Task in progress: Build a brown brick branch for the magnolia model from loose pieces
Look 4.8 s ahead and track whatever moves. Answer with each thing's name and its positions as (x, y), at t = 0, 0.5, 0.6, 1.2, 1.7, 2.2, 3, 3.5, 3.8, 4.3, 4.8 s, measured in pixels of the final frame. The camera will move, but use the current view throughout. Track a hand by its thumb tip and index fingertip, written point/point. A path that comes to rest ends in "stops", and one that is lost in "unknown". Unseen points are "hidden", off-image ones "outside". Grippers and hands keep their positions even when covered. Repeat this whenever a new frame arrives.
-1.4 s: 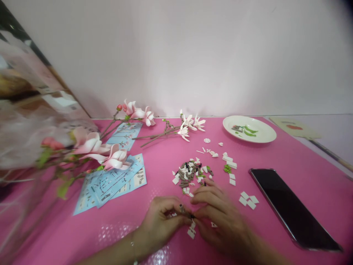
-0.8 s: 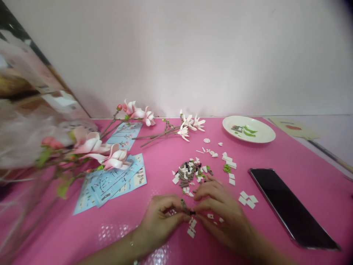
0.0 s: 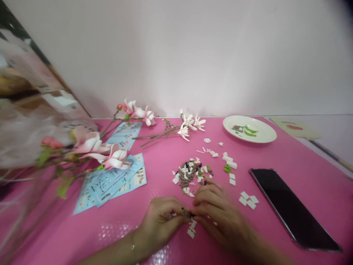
brown brick branch stem: (186, 212) (189, 204) (188, 203) (184, 209) (187, 224) (188, 213) (184, 213) (184, 216) stops
left hand: (192, 216)/(191, 223) (192, 216)/(191, 220) (192, 216)/(189, 221) (193, 219)/(189, 224) (190, 220)/(192, 225) (190, 219)/(189, 224) (189, 220)/(191, 226) (190, 218)/(192, 223) (191, 219)/(193, 226) (193, 221)/(194, 228) (194, 224)/(193, 228)
right hand: (198, 212)/(194, 217) (198, 211)/(195, 218) (199, 213)/(196, 219) (199, 212)/(196, 222) (199, 219)/(199, 230) (200, 217)/(199, 224) (199, 217)/(198, 225) (200, 217)/(197, 223) (199, 218)/(200, 228) (199, 221)/(202, 233) (199, 220)/(200, 229)

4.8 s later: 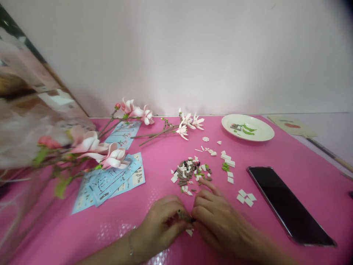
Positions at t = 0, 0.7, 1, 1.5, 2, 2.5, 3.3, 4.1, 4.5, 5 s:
brown brick branch stem: (184, 216) (183, 214) (184, 215) (183, 215) (184, 214) (184, 212) (175, 212) (171, 207) (164, 186) (155, 172)
left hand: (191, 222)/(191, 226) (192, 222)/(189, 227) (192, 224)/(190, 229) (191, 222)/(189, 228) (191, 224)/(189, 228) (190, 225)/(186, 229) (177, 216)/(175, 228) (174, 207)/(180, 216) (170, 188)/(168, 193) (164, 177)/(162, 182)
right hand: (196, 218)/(198, 227) (195, 218)/(198, 228) (195, 219)/(198, 230) (196, 218)/(198, 227) (195, 220)/(197, 229) (197, 219)/(198, 229) (211, 196)/(218, 209) (202, 190)/(208, 198) (195, 190)/(203, 194) (207, 193)/(210, 203)

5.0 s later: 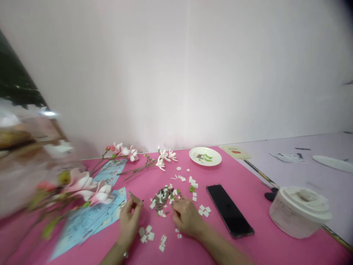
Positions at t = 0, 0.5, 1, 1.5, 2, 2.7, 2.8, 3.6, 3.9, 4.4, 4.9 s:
brown brick branch stem: (135, 198) (134, 195) (132, 195) (137, 195) (140, 194) (143, 196) (144, 196) (152, 205) (156, 210) (158, 213) (159, 215)
small brown connector piece: hidden hidden hidden hidden hidden hidden hidden (168, 208) (168, 215) (168, 219) (170, 219)
left hand: (142, 200)/(141, 206) (138, 198)/(138, 204) (135, 198)/(135, 204) (141, 199)/(140, 206) (144, 198)/(141, 207) (147, 201)/(144, 208) (147, 200)/(144, 208) (157, 210)/(156, 213) (162, 216)/(159, 222) (163, 219)/(159, 227) (164, 223)/(161, 229)
right hand: (176, 212)/(178, 220) (173, 201)/(176, 204) (176, 193)/(176, 191) (185, 177)/(186, 177) (206, 153)/(207, 152) (203, 151)/(205, 151) (206, 149)/(208, 148) (168, 208)/(169, 208) (168, 218)/(169, 216) (169, 221)/(168, 220) (169, 221)/(169, 219)

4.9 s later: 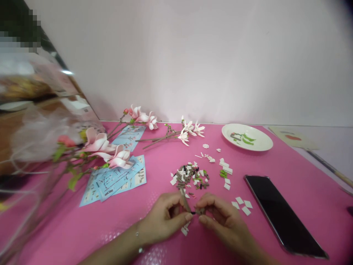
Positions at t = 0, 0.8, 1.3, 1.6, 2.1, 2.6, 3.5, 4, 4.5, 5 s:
brown brick branch stem: (185, 202) (177, 193) (162, 177) (160, 176) (158, 173) (163, 175) (183, 198) (183, 200) (185, 205) (187, 209)
small brown connector piece: (200, 211) (204, 197) (202, 186) (200, 187) hidden hidden hidden hidden hidden hidden
small brown connector piece: hidden hidden hidden hidden hidden (186, 183) (197, 205) (196, 207) (193, 210) (193, 213)
left hand: (194, 215)/(188, 218) (185, 200)/(180, 206) (173, 183)/(168, 192) (168, 179)/(166, 187) (166, 177)/(164, 184) (172, 181)/(170, 187) (190, 209)/(187, 211) (191, 211)/(187, 214) (188, 214)/(190, 215) (189, 215)/(192, 217)
right hand: (200, 214)/(199, 210) (204, 199)/(203, 199) (209, 189)/(201, 186) (206, 190)/(200, 189) (190, 181)/(186, 181) (191, 184)/(188, 187) (199, 207)/(197, 202) (198, 209)/(196, 207) (195, 212)/(194, 214) (194, 214)/(192, 217)

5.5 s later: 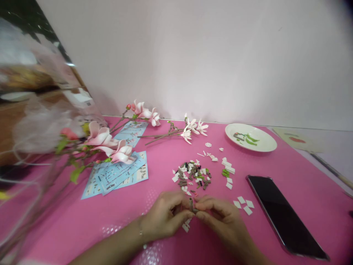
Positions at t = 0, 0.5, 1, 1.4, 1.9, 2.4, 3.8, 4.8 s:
brown brick branch stem: (191, 205) (187, 199) (189, 202) (190, 203) (189, 204) (191, 206) (174, 180) (185, 195)
small brown connector piece: (195, 211) (197, 208) (196, 211) (197, 213) (196, 212) (196, 210) (183, 186) (196, 202)
left hand: (192, 213)/(188, 216) (193, 210)/(189, 215) (191, 211)/(189, 220) (192, 211)/(189, 221) (192, 214)/(192, 219) (191, 212)/(191, 216) (180, 186)/(178, 195) (191, 203)/(191, 208)
right hand: (196, 212)/(195, 212) (199, 207)/(202, 213) (198, 212)/(197, 217) (197, 214)/(198, 218) (198, 213)/(198, 219) (196, 211)/(197, 216) (199, 167)/(201, 170) (205, 200)/(207, 206)

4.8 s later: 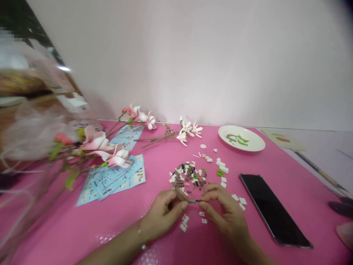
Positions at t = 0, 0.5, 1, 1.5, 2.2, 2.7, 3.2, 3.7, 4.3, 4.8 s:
brown brick branch stem: (182, 195) (176, 198) (177, 202) (177, 201) (179, 202) (158, 176) (150, 170) stops
small brown connector piece: (192, 201) (190, 205) (191, 207) (191, 208) (191, 208) (168, 179) (159, 170) stops
small black connector pin: (199, 201) (196, 205) (195, 208) (196, 209) (196, 209) (172, 178) (163, 167) stops
left hand: (187, 202)/(188, 207) (189, 204)/(189, 210) (191, 210)/(192, 215) (189, 209)/(191, 214) (190, 213)/(191, 211) (170, 178)/(169, 183) (161, 169)/(160, 176) stops
right hand: (201, 199)/(203, 204) (200, 205)/(201, 209) (197, 207)/(200, 213) (198, 208)/(199, 212) (198, 208)/(198, 212) (201, 197)/(200, 201) (185, 212)/(177, 208) (178, 187)/(175, 177) (187, 174)/(182, 179) (183, 182)/(179, 185)

